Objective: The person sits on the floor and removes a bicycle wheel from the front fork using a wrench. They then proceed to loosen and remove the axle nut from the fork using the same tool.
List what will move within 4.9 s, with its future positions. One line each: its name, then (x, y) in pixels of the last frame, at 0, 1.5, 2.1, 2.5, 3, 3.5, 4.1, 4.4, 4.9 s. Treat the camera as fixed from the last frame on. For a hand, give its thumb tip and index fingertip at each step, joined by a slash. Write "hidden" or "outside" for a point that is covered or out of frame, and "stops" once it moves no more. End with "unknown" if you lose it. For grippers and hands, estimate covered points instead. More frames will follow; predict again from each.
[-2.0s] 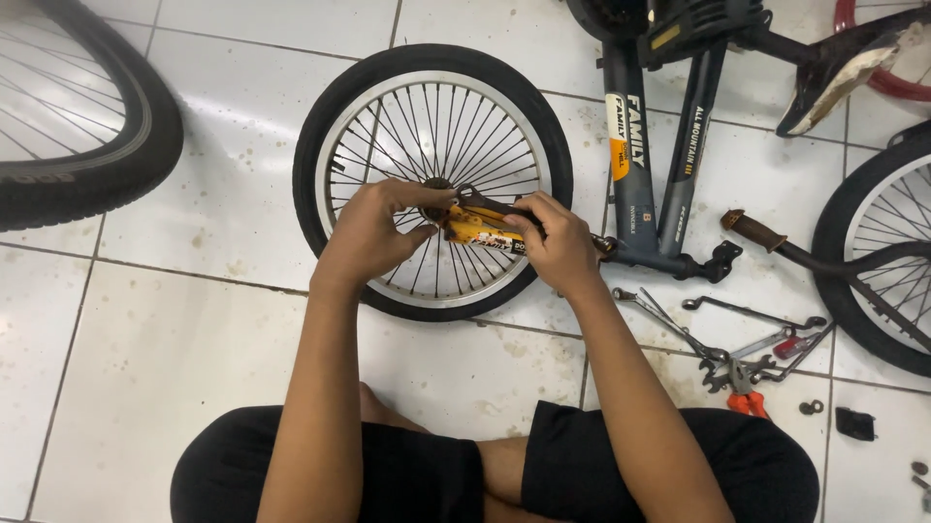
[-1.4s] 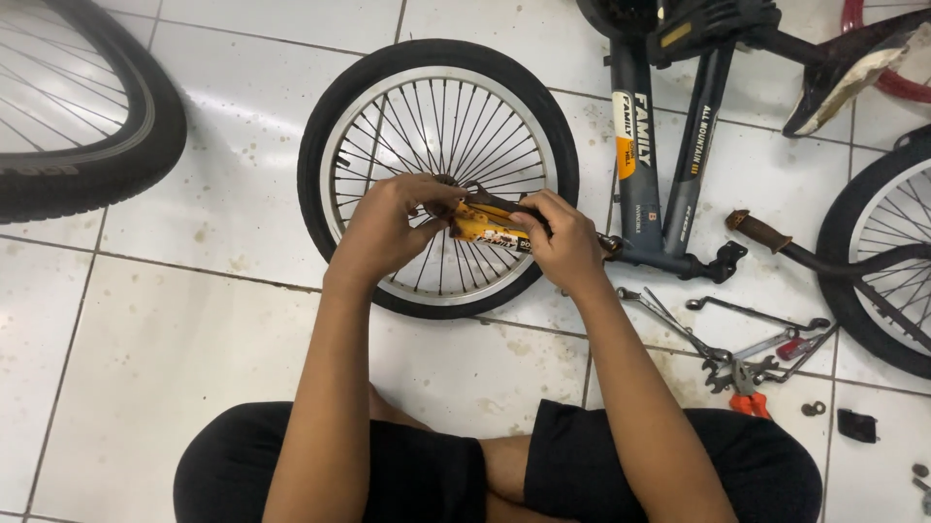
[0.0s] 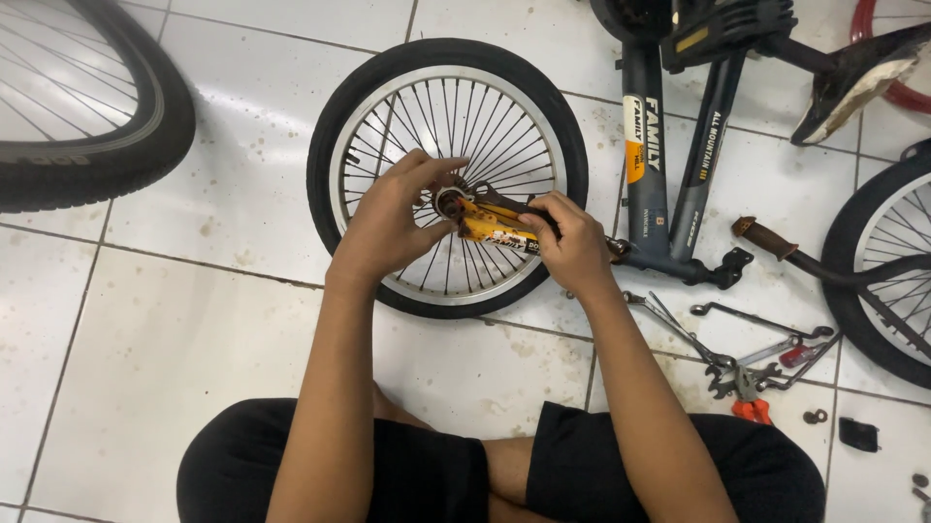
dark offset ring wrench: (521, 208) (522, 211) (563, 239) (657, 299) (657, 337) (679, 343) (666, 347) stops
small rusty axle nut: (449, 203) (453, 200) (538, 250) (647, 337) (667, 347) (671, 307) (662, 302) (692, 300) hidden
left hand: (450, 232)/(465, 170) (462, 210)/(469, 192) (552, 271)/(566, 181) (656, 361)/(673, 316) (680, 361)/(682, 327) (677, 317)/(680, 276) (677, 337)/(686, 305) (669, 341)/(679, 310) (521, 322)/(529, 279)
right hand: (521, 211)/(527, 216) (523, 212)/(525, 215) (569, 247)/(566, 240) (663, 307)/(661, 302) (660, 315)/(650, 313) (664, 313)/(657, 303) (679, 314)/(675, 307) (698, 303)/(691, 295) (691, 303)/(684, 288)

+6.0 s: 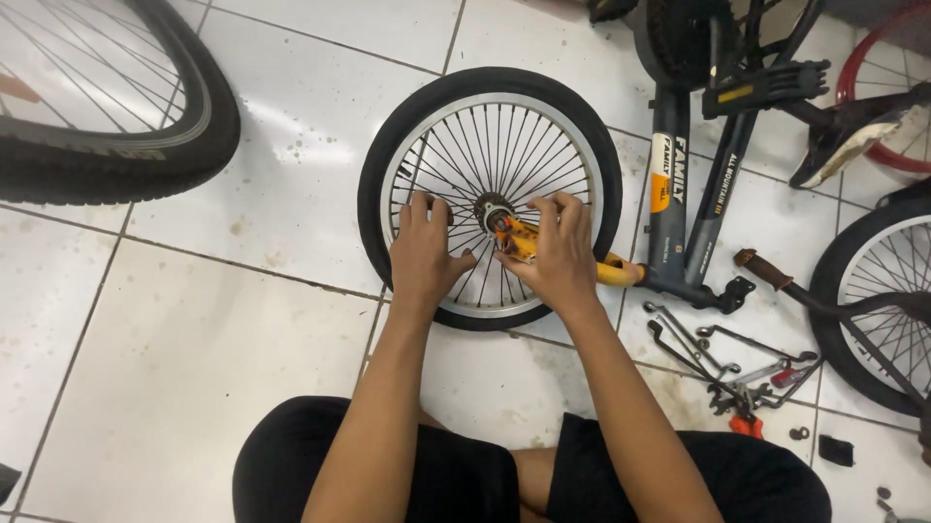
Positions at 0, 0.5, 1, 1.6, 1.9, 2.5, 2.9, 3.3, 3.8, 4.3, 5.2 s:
bicycle wheel with black tire and silver hub: (490, 200) (453, 196) (392, 154) (396, 105) (395, 87) (413, 93) (522, 162) (656, 255) (870, 302) outside (876, 330)
left hand: (467, 257)/(447, 225) (438, 245)/(418, 213) (398, 220)/(374, 179) (398, 184)/(381, 167) (406, 184)/(383, 175) (429, 190)/(377, 169) (511, 249)/(470, 216) (652, 326)/(642, 283) (854, 356)/(888, 300) (798, 392)/(846, 362) (766, 416)/(793, 362)
right hand: (497, 256)/(531, 208) (513, 255)/(540, 230) (508, 253)/(540, 226) (512, 187)/(529, 157) (503, 181)/(527, 149) (550, 164)/(577, 146) (639, 236)/(659, 234) (756, 330)/(766, 335) (870, 409)/(870, 420) (889, 425)/(885, 433) (851, 406)/(834, 411)

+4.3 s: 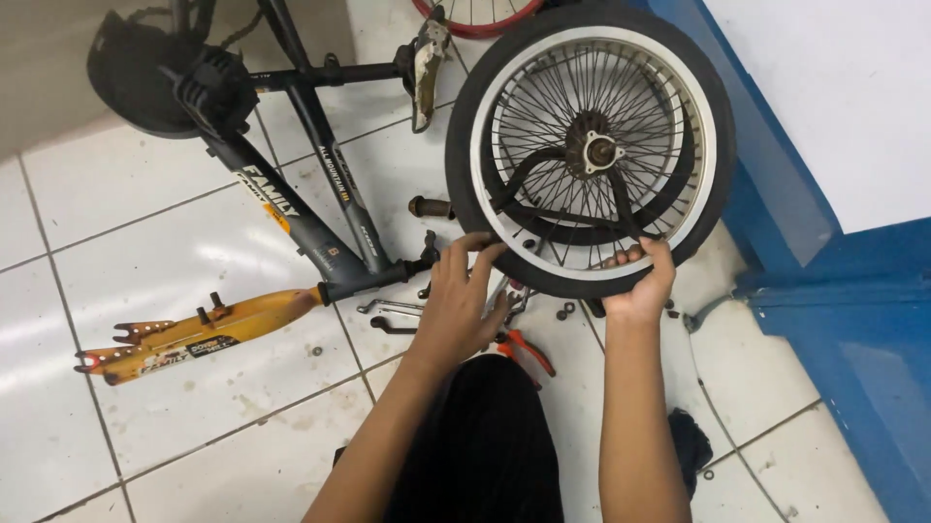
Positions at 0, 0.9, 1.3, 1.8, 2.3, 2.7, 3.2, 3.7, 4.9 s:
bicycle wheel with black tire and silver hub: (591, 150) (579, 161) (578, 161) (609, 160) stops
gray bicycle frame with yellow fork: (307, 230) (307, 230) (307, 230) (307, 230) (275, 241) (242, 264) (239, 281) (242, 282) (216, 285)
left hand: (500, 293)/(505, 244) (513, 322)/(509, 254) (501, 320)/(499, 261) (372, 311)/(367, 256) (303, 328)/(271, 315) (239, 347)/(214, 331) (264, 359)/(239, 318) (244, 347)/(229, 325) (269, 398)/(256, 339)
right hand: (648, 238)/(652, 247) (634, 230)/(634, 241) (626, 239)/(673, 246) (428, 253)/(432, 231) (369, 255)/(386, 235) (354, 302)/(353, 279) (359, 328)/(368, 312) (369, 324)/(373, 311) (432, 322)/(420, 316)

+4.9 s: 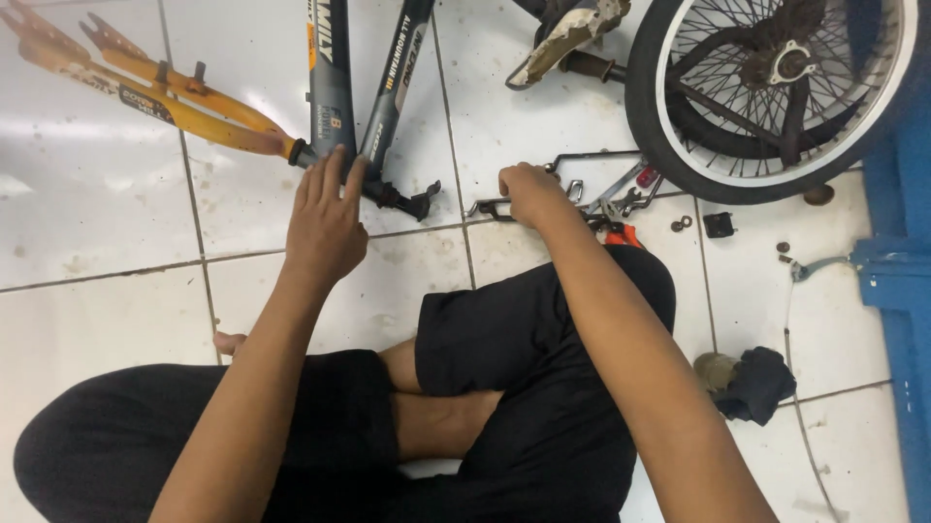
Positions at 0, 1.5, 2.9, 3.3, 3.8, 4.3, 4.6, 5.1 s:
gray bicycle frame with yellow fork: (332, 87) (332, 87) (391, 63) (392, 78) (390, 83) (390, 81) (389, 80) (409, 72)
silver offset ring wrench: (492, 203) (461, 180) (507, 240) (506, 248) (503, 248) (507, 234) (515, 237) (514, 235)
left hand: (355, 231)/(359, 162) (430, 175)/(435, 165) (438, 132)/(409, 74) (439, 147)/(430, 100) (439, 149)/(429, 101) (432, 148)/(429, 99) (435, 145)/(429, 98) (411, 93)/(415, 69)
right hand: (519, 204)/(507, 196) (489, 193)/(485, 184) (513, 259)/(511, 250) (510, 266)/(512, 281) (509, 269)/(512, 277) (532, 223)/(539, 217) (596, 224)/(609, 223) (559, 231)/(566, 235)

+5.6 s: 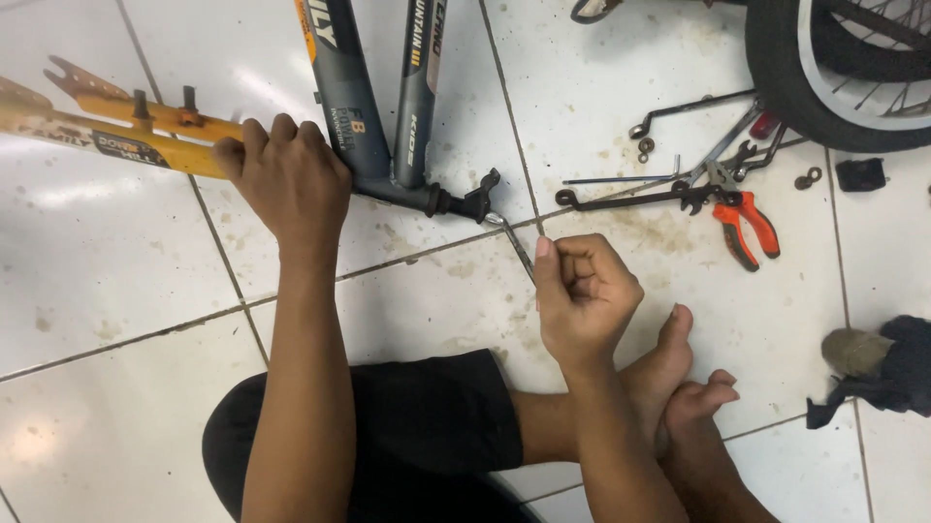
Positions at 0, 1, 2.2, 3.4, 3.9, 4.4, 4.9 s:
gray bicycle frame with yellow fork: (343, 84) (356, 81) (363, 76) (352, 81) (358, 87) (355, 87) (353, 99)
silver offset ring wrench: (524, 257) (553, 231) (596, 233) (577, 218) (580, 214) (576, 215) (580, 204)
left hand: (313, 140)/(316, 147) (303, 124)/(289, 107) (303, 123)/(302, 157) (295, 146)/(302, 155) (298, 155)/(295, 165) (339, 118)/(300, 94) (325, 122)/(301, 107)
right hand: (546, 241)/(539, 258) (631, 201)/(614, 217) (591, 180)/(560, 227) (590, 159)/(561, 220) (569, 156)/(558, 221) (557, 157)/(553, 218) (560, 158)/(563, 212)

